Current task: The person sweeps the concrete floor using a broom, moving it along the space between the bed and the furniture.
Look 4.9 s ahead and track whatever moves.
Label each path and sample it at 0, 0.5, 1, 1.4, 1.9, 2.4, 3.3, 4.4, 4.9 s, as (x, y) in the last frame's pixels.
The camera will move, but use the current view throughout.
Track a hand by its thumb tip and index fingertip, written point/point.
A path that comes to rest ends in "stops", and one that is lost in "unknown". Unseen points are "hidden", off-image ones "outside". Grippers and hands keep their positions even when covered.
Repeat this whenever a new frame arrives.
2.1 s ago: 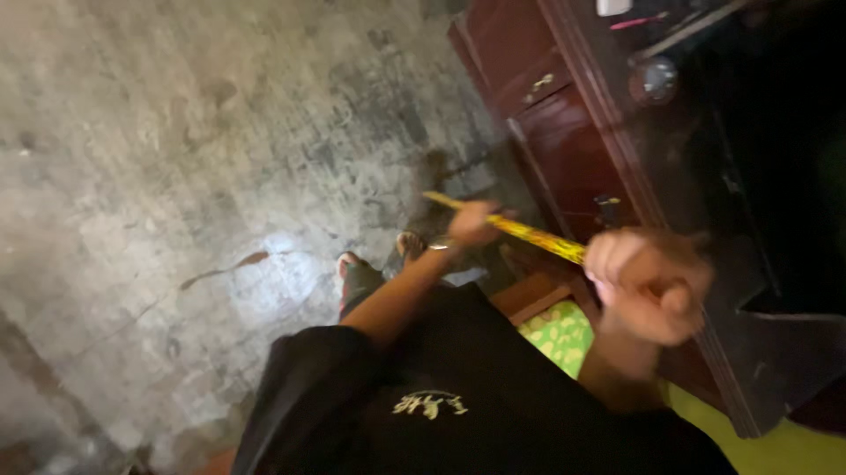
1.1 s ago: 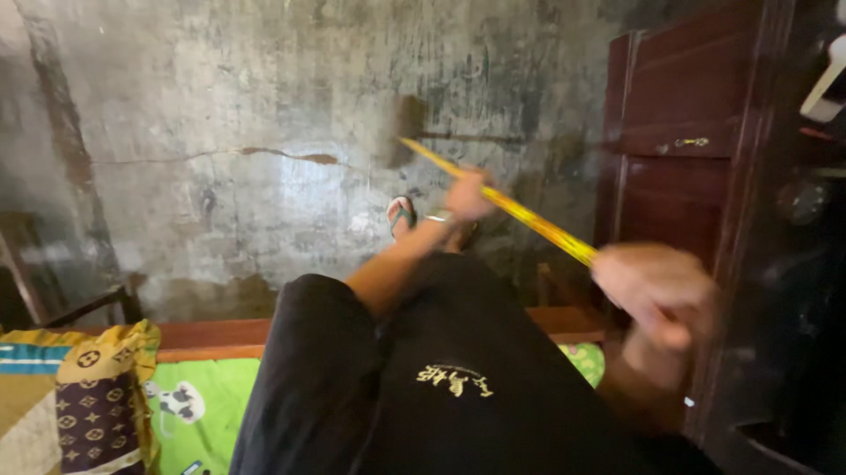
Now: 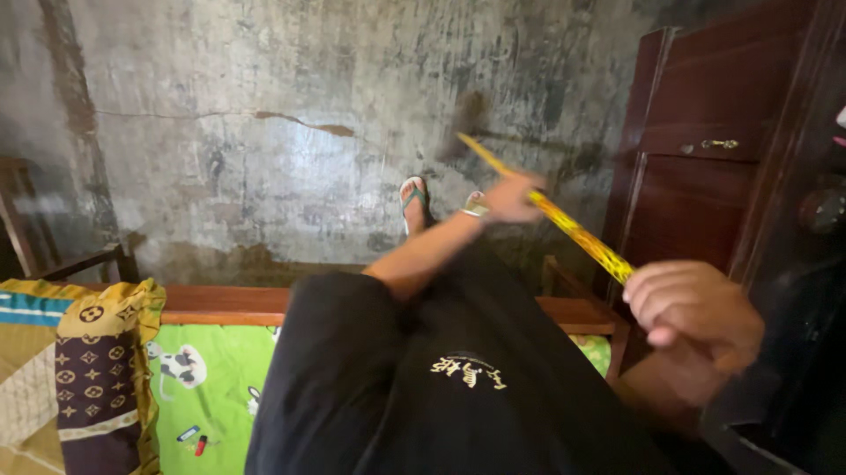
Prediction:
broom with yellow leopard-print handle: (535, 197) (430, 188) (491, 191) (492, 197) (435, 132) (660, 72) (685, 35) outside (652, 5)
left hand: (536, 214)/(538, 199) (439, 191)/(433, 183) (506, 203)/(504, 193) (499, 206)/(507, 188) (433, 143)/(423, 139) (643, 112)/(636, 107) (650, 92)/(648, 72) (606, 20)/(610, 3) (599, 46)/(579, 32)
right hand: (638, 327)/(655, 339) (467, 281)/(489, 278) (607, 299)/(604, 307) (465, 265)/(499, 269) (550, 180)/(556, 186) (699, 78)/(759, 74) outside outside outside

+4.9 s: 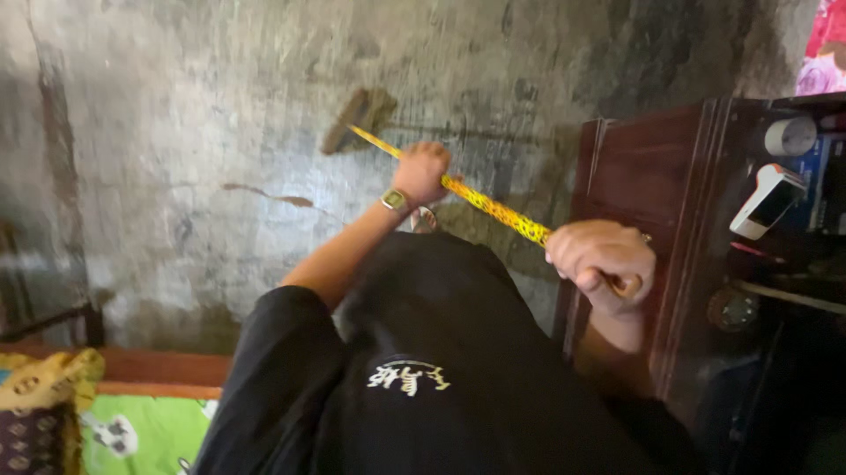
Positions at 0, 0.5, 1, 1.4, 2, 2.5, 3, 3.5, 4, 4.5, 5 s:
broom with yellow leopard-print handle: (448, 182) (542, 205) (368, 145) (509, 100) (308, 47) (486, 22) (324, 25) outside (316, 9) outside (358, 2)
left hand: (461, 180)/(444, 166) (552, 215)/(549, 207) (388, 152)/(372, 156) (529, 144)/(523, 140) (337, 93)/(328, 91) (515, 95)/(516, 86) (363, 79)/(349, 82) (496, 77)/(491, 71) (353, 67)/(346, 69) (473, 62)/(468, 55) (394, 74)/(388, 74)
right hand: (593, 285)/(586, 285) (506, 238)/(555, 245) (408, 199)/(420, 198) (590, 125)/(589, 147) (319, 22)/(343, 22) outside (309, 3)/outside outside outside outside outside

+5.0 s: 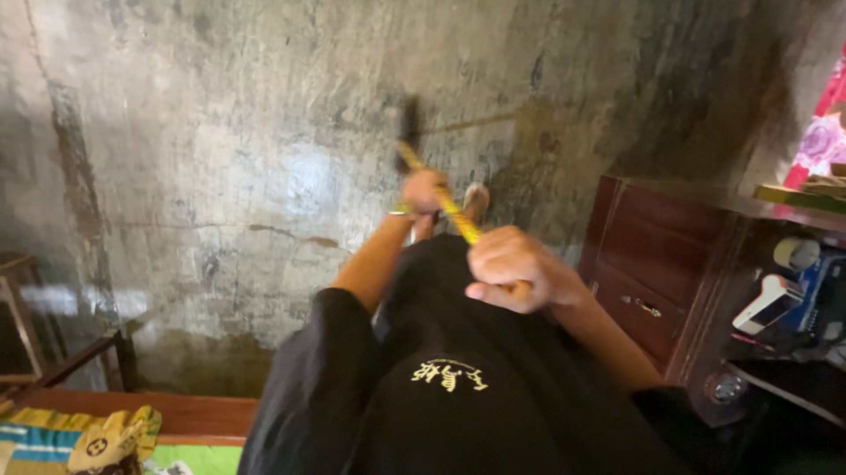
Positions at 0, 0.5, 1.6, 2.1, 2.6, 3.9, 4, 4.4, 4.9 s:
broom with yellow leopard-print handle: (443, 198) (429, 157) (450, 101) (687, 65) (447, 101) (590, 63) (664, 63) (564, 84) (597, 56)
left hand: (448, 199)/(441, 194) (424, 154)/(414, 154) (427, 116)/(418, 117) (671, 85)/(651, 87) (428, 118)/(420, 117) (556, 97)/(543, 97) (626, 101)/(619, 95) (542, 110)/(536, 101) (562, 91)/(551, 85)
right hand: (469, 293)/(508, 281) (571, 239)/(580, 232) (585, 152)/(618, 133) (805, 130)/outside (582, 135)/(592, 128) (832, 59)/(843, 75) outside (668, 121)/(724, 91) (835, 59)/outside

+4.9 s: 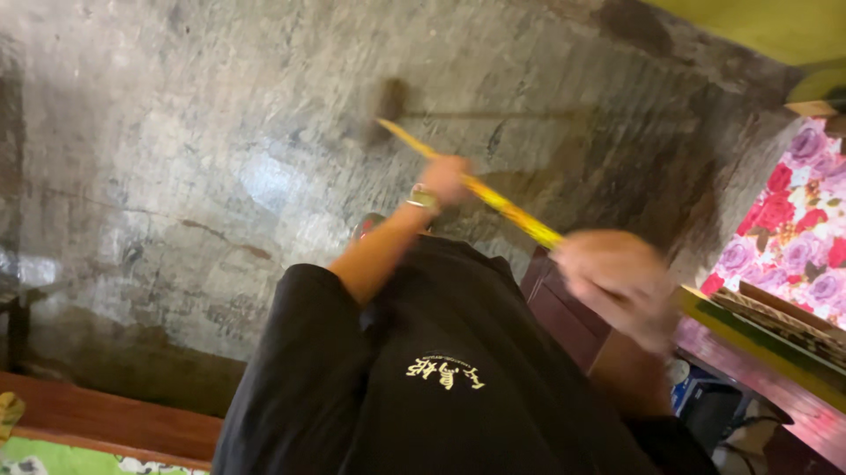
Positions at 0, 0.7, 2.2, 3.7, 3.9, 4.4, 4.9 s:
broom with yellow leopard-print handle: (472, 183) (396, 167) outside outside outside outside outside
left hand: (471, 186)/(463, 178) (404, 170)/(397, 166) (330, 39)/(320, 39) (523, 54)/(522, 40) (418, 54)/(412, 49) (424, 22)/(410, 8) (434, 20)/(430, 25)
right hand: (572, 290)/(593, 296) (440, 263)/(469, 254) outside outside outside outside outside

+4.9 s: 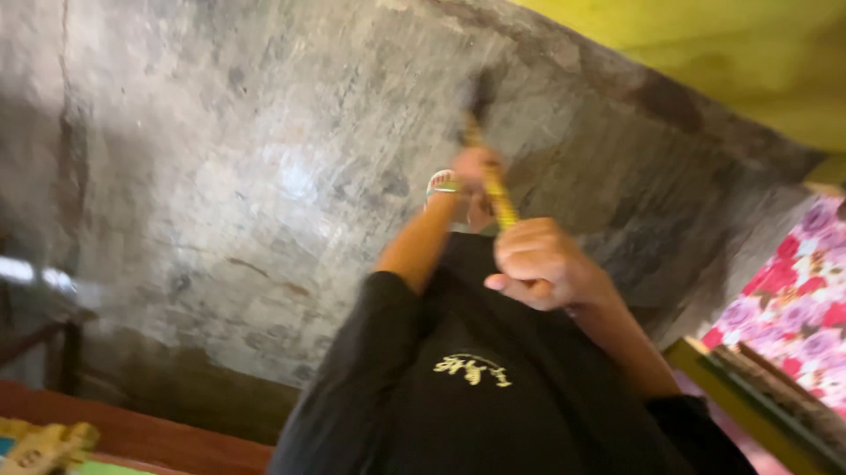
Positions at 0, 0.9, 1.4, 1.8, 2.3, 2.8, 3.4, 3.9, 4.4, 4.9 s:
broom with yellow leopard-print handle: (492, 181) (634, 65) (489, 3) outside outside outside outside outside outside outside
left hand: (506, 176)/(500, 174) (612, 101)/(611, 84) (490, 32)/(482, 36) outside outside outside outside outside outside outside
right hand: (485, 279)/(533, 273) outside (520, 73)/(563, 39) outside outside outside outside outside outside outside

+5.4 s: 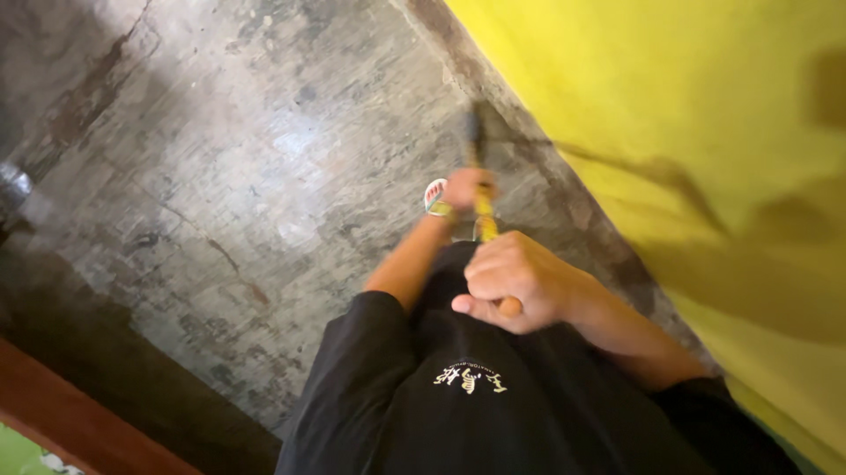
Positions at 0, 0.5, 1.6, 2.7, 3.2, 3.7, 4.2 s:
broom with yellow leopard-print handle: (482, 198) (478, 157) (549, 176) (507, 153) (575, 170) (483, 145) (551, 202)
left hand: (492, 196)/(487, 190) (480, 161)/(476, 157) (556, 181)/(545, 180) (506, 162)/(501, 158) (550, 187)/(549, 179) (472, 150)/(467, 146) (551, 207)/(546, 204)
right hand: (455, 302)/(505, 291) (569, 296)/(619, 300) (537, 258)/(598, 259) (494, 238)/(543, 235) (653, 310)/(724, 316) (515, 264)/(560, 262) (535, 301)/(598, 297)

